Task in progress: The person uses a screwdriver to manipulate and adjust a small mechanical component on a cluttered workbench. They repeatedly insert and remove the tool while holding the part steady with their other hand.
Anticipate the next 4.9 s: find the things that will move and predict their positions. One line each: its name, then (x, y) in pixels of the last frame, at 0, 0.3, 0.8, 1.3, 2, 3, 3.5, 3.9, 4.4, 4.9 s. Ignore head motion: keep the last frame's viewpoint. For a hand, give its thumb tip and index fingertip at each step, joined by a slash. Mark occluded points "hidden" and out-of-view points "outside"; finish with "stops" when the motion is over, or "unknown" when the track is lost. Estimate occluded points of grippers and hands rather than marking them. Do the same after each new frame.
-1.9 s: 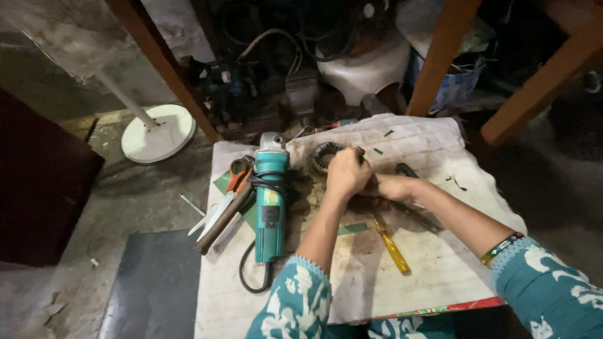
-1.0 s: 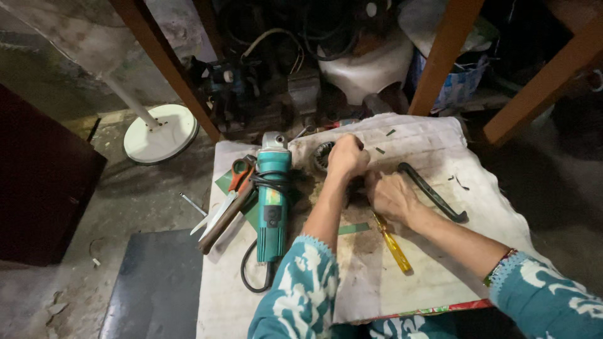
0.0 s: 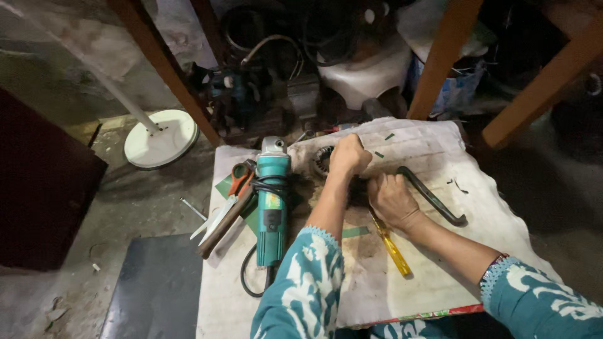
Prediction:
dark motor armature with metal shaft: (357, 184) (353, 181) (349, 185) (351, 182) (344, 183) (350, 193) (344, 182) stops
left hand: (362, 152)/(357, 145) (358, 158)/(356, 149) (349, 167)/(344, 157) (352, 154)/(349, 153) (345, 163)/(341, 154) (353, 187)/(351, 168) (346, 155)/(340, 151) (347, 164)/(341, 154) (346, 163)/(341, 155) (351, 158)/(348, 154)
right hand: (374, 191)/(377, 186) (371, 195)/(375, 195) (367, 198)/(369, 197) (371, 193)/(372, 190) (368, 192)/(369, 189) (362, 198)/(362, 205) (368, 193)/(370, 189) (359, 194)/(367, 195) (356, 195)/(357, 196) (362, 198)/(366, 195)

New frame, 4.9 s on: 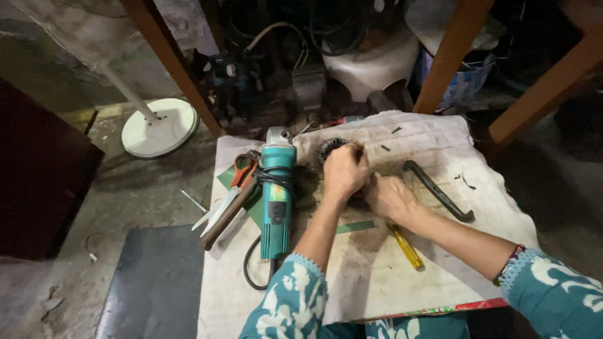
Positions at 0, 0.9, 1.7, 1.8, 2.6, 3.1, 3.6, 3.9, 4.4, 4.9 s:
dark motor armature with metal shaft: (356, 181) (345, 177) (353, 189) (349, 184) (346, 178) (347, 182) (347, 179) (346, 183) (348, 183) (344, 180)
left hand: (365, 154)/(362, 150) (346, 150)/(345, 144) (359, 179)/(357, 163) (357, 174)/(354, 160) (353, 164)/(350, 152) (356, 169)/(352, 156) (355, 153)/(353, 146) (354, 173)/(353, 158) (355, 166)/(354, 157) (349, 153)/(348, 144)
right hand: (374, 195)/(377, 192) (368, 190)/(369, 181) (363, 199)/(363, 204) (365, 198)/(365, 201) (365, 194)/(369, 194) (362, 196)/(366, 195) (369, 193)/(372, 189) (359, 196)/(366, 198) (369, 195)/(367, 195) (394, 191)/(389, 177)

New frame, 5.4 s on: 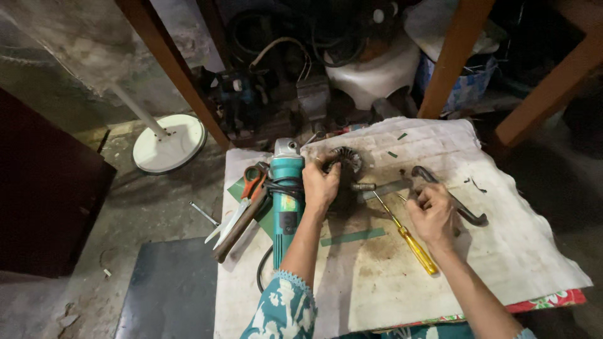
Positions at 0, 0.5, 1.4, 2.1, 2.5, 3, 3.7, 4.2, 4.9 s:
dark motor armature with metal shaft: (341, 186) (354, 183) (358, 184) (357, 184) (356, 186) (357, 184) (356, 184) (352, 196) (358, 188)
left hand: (338, 163)/(335, 155) (361, 164)/(354, 154) (363, 164)/(358, 155) (365, 165)/(361, 154) (363, 174)/(358, 159) (365, 171)/(363, 159) (361, 167)/(358, 157) (361, 193)/(361, 178) (362, 173)/(360, 160)
right hand: (412, 200)/(421, 205) (395, 184)/(408, 188) (383, 200)/(377, 182) (380, 198)/(380, 192) (371, 202)/(376, 199) (377, 200)/(380, 197) (379, 200)/(382, 194) (370, 208)/(382, 214) (380, 205)/(382, 198)

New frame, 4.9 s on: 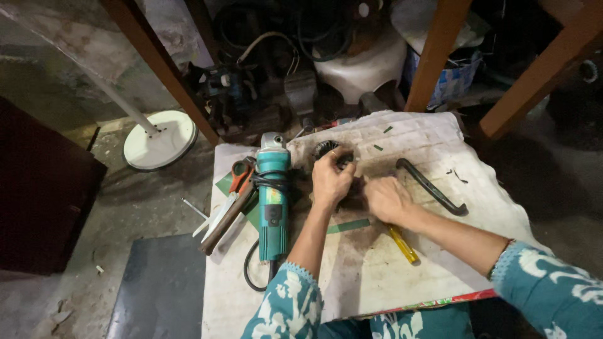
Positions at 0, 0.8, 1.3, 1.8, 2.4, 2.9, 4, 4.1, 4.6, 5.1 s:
left hand: (349, 167)/(347, 154) (340, 163)/(341, 150) (353, 176)/(351, 159) (342, 156)/(337, 147) stops
right hand: (368, 198)/(370, 192) (368, 193)/(368, 186) (363, 201)/(362, 196) (367, 191)/(370, 188) (365, 193)/(362, 183) (364, 184)/(361, 178) (364, 184)/(360, 167) (364, 183)/(360, 167) (364, 185)/(360, 175) (367, 181)/(363, 167)

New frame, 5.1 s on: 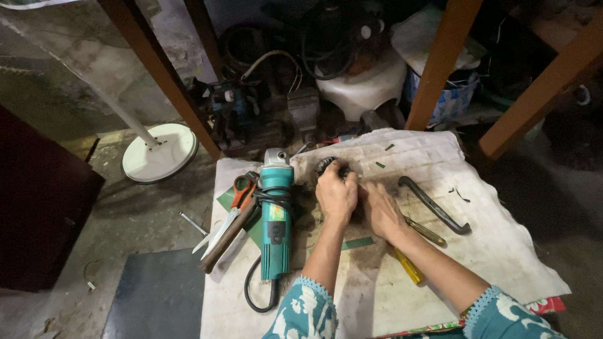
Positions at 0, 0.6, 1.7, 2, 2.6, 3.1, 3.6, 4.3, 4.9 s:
dark motor armature with metal shaft: (349, 195) (350, 195) (351, 195) (356, 197) (352, 199) (350, 202) (351, 199) (357, 216) (349, 202)
left hand: (352, 173)/(345, 164) (352, 173)/(344, 162) (355, 173)/(347, 163) (362, 174)/(353, 164) (358, 179)/(350, 166) (359, 195)/(354, 177) (356, 180)/(349, 164) (371, 218)/(366, 196) (355, 180)/(352, 168)
right hand: (371, 200)/(367, 187) (363, 207)/(363, 185) (367, 210)/(369, 196) (369, 207)/(367, 199) (360, 212)/(364, 210) (362, 212)/(361, 220) (364, 207)/(364, 198) (364, 219)/(354, 217) (365, 206)/(365, 194)

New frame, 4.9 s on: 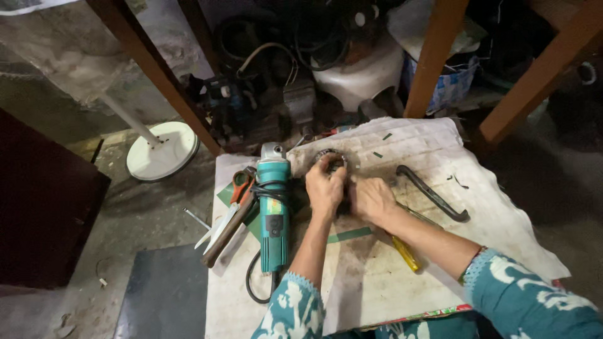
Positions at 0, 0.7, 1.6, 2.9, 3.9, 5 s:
dark motor armature with metal shaft: (338, 190) (332, 194) (348, 202) (340, 198) (341, 205) (338, 201)
left hand: (341, 169)/(339, 157) (334, 178)/(329, 164) (356, 199)/(350, 181) (349, 174)/(327, 174) (349, 183)/(333, 178) (343, 180)/(331, 171)
right hand: (355, 194)/(355, 182) (354, 200)/(353, 198) (359, 214)/(349, 208) (368, 212)/(372, 209) (369, 219)/(372, 218) (367, 219)/(368, 214)

